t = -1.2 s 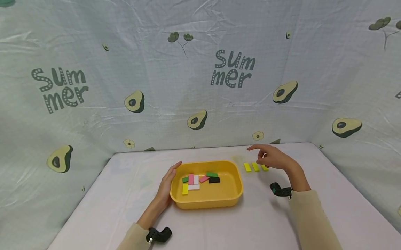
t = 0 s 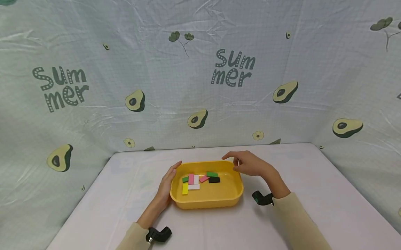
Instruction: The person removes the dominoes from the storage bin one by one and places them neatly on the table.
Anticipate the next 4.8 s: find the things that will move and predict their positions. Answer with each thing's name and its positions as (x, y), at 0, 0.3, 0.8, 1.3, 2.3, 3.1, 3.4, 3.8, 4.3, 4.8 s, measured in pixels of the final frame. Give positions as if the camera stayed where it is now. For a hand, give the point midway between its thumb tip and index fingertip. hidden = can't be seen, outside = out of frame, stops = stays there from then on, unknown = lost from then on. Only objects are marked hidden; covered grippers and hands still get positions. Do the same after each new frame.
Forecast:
white domino: (194, 187) (194, 187) (194, 187) (194, 187) (201, 188) (203, 190) (204, 191) (204, 190) (205, 185) (211, 179)
right hand: (226, 164) (216, 168) (202, 178) (198, 189) (200, 188) (200, 191) (201, 192) (202, 192) (203, 187) (207, 182)

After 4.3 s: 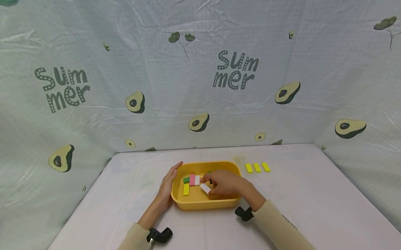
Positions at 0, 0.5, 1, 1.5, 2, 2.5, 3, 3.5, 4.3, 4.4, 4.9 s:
white domino: (206, 188) (211, 182) (218, 175) (229, 166) (244, 159) (259, 157) (273, 156) (276, 160) (274, 169) stops
right hand: (202, 190) (207, 185) (215, 178) (227, 167) (242, 161) (256, 158) (268, 158) (273, 162) (273, 169) stops

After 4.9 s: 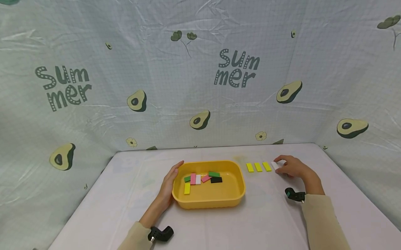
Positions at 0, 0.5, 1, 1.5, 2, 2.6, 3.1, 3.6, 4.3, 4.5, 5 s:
right hand: (273, 167) (273, 167) (269, 161) (254, 157) (236, 159) (220, 166) (207, 172) (191, 179) (185, 188) (187, 189) (188, 191)

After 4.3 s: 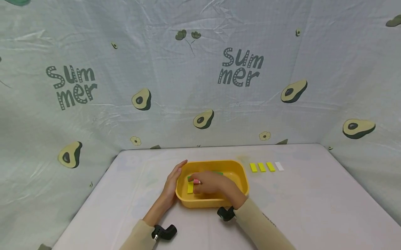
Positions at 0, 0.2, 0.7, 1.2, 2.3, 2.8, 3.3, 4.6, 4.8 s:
yellow domino: (190, 188) (190, 189) (193, 191) (192, 192) (208, 173) (234, 161) (259, 155) (287, 160) (288, 162)
right hand: (189, 186) (190, 188) (191, 190) (190, 192) (205, 174) (231, 163) (256, 158) (284, 161) (285, 163)

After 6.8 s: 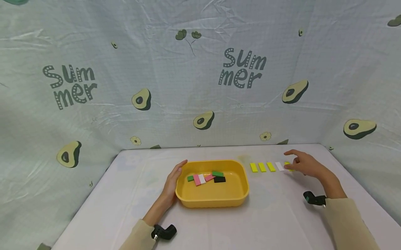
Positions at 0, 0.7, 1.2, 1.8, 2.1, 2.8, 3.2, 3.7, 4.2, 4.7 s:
right hand: (281, 161) (263, 160) (245, 162) (214, 168) (205, 171) (199, 178) (195, 182) (195, 186) (195, 187) (197, 188)

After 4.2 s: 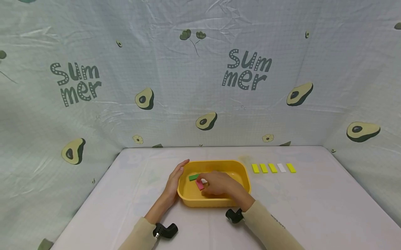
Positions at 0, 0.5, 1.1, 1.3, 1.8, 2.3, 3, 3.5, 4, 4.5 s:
pink domino: (200, 185) (201, 187) (201, 188) (201, 188) (201, 187) (203, 185) (207, 176) (218, 170) (238, 166) (258, 171)
right hand: (197, 188) (199, 188) (199, 190) (199, 190) (199, 188) (199, 186) (204, 179) (215, 171) (236, 169) (254, 174)

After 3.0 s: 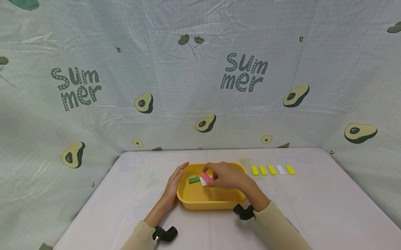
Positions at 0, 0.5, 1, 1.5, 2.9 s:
pink domino: (207, 178) (217, 171) (237, 167) (257, 172) (260, 184)
right hand: (203, 180) (214, 172) (235, 170) (253, 175) (257, 186)

